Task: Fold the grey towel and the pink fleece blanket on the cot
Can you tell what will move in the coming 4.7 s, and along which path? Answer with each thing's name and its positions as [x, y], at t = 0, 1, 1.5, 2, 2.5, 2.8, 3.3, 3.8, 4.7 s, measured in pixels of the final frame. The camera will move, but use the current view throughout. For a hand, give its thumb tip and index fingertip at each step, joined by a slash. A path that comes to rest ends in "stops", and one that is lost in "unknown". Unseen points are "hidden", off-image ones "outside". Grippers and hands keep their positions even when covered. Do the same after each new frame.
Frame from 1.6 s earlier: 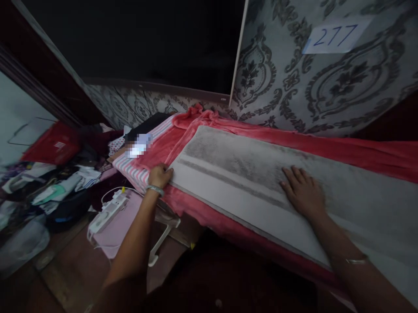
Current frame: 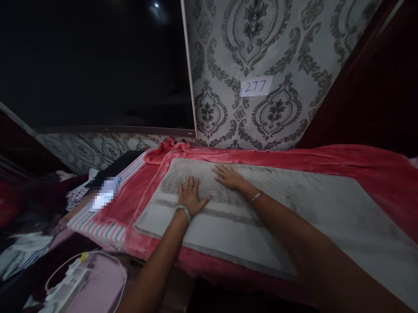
left hand: [208, 197]/[197, 180] [179, 209]/[164, 197] [180, 211]/[166, 198] [179, 211]/[166, 198] [181, 205]/[170, 192] [260, 237]/[258, 213] [255, 236]/[257, 212] [292, 236]/[293, 213] [305, 180]/[305, 172]
right hand: [214, 180]/[210, 171] [181, 196]/[174, 189] [170, 193]/[163, 186] [178, 167]/[176, 159] [247, 206]/[238, 193] [253, 209]/[240, 198] [248, 171]/[241, 163] [303, 227]/[292, 208] [312, 239]/[299, 216]

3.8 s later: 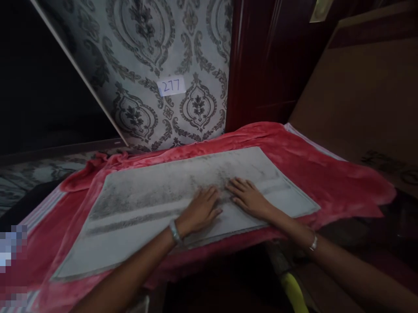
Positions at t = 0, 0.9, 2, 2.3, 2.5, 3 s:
left hand: [221, 210]/[222, 192] [230, 161]/[231, 155] [270, 169]/[274, 162] [261, 156]/[263, 149] [258, 150]/[260, 146] [252, 161]/[254, 153]
right hand: [232, 199]/[224, 187] [236, 206]/[227, 192] [263, 189]/[262, 175] [263, 193]/[262, 177] [264, 194]/[262, 177] [267, 192]/[265, 178]

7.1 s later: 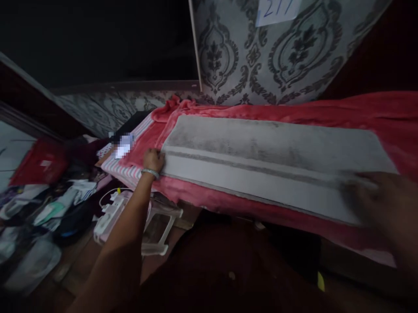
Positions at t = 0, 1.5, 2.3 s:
grey towel: [265, 162] [262, 157] [258, 156]
left hand: [163, 154]/[162, 154] [159, 157]/[157, 162] [160, 151]/[158, 151]

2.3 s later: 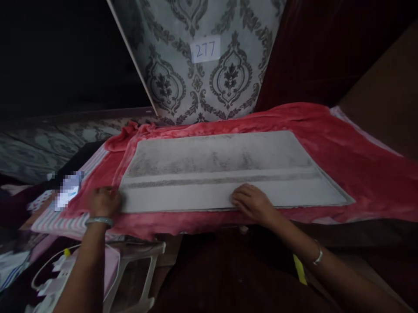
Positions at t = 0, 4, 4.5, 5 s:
grey towel: [221, 170] [241, 172] [244, 172] [245, 170]
left hand: [120, 188]/[118, 188] [176, 156]/[177, 149] unknown
right hand: [233, 200]/[228, 198] [220, 156]/[215, 148] [230, 163]/[229, 153] unknown

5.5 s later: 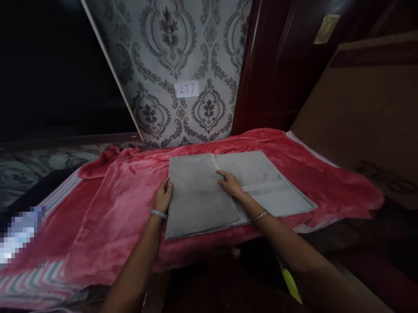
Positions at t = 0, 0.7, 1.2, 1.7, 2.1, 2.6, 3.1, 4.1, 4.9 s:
grey towel: [225, 191] [229, 191] [233, 193] [233, 191] [233, 190] [234, 192] [234, 194] [228, 188] [215, 188]
left hand: [171, 185]/[169, 178] [172, 186]/[174, 179] [175, 188]/[173, 179] [176, 191]/[174, 181] [178, 196]/[174, 183] unknown
right hand: [219, 181]/[217, 169] [228, 181]/[224, 170] [223, 168]/[221, 160] [229, 181]/[230, 170] [233, 190]/[234, 176] unknown

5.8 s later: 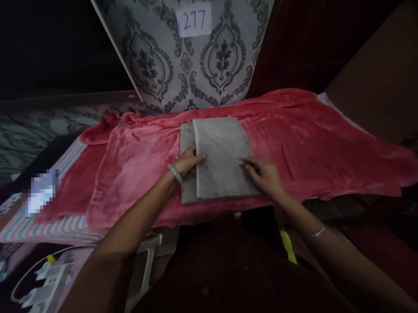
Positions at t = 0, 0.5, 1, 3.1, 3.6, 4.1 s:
left hand: [208, 156]/[205, 150] [200, 144]/[194, 135] [203, 136]/[197, 125] [207, 145]/[204, 137] unknown
right hand: [244, 164]/[238, 158] [243, 155]/[242, 144] [240, 151]/[239, 139] [236, 194]/[236, 190] [256, 200]/[248, 192] [228, 179]/[223, 162]

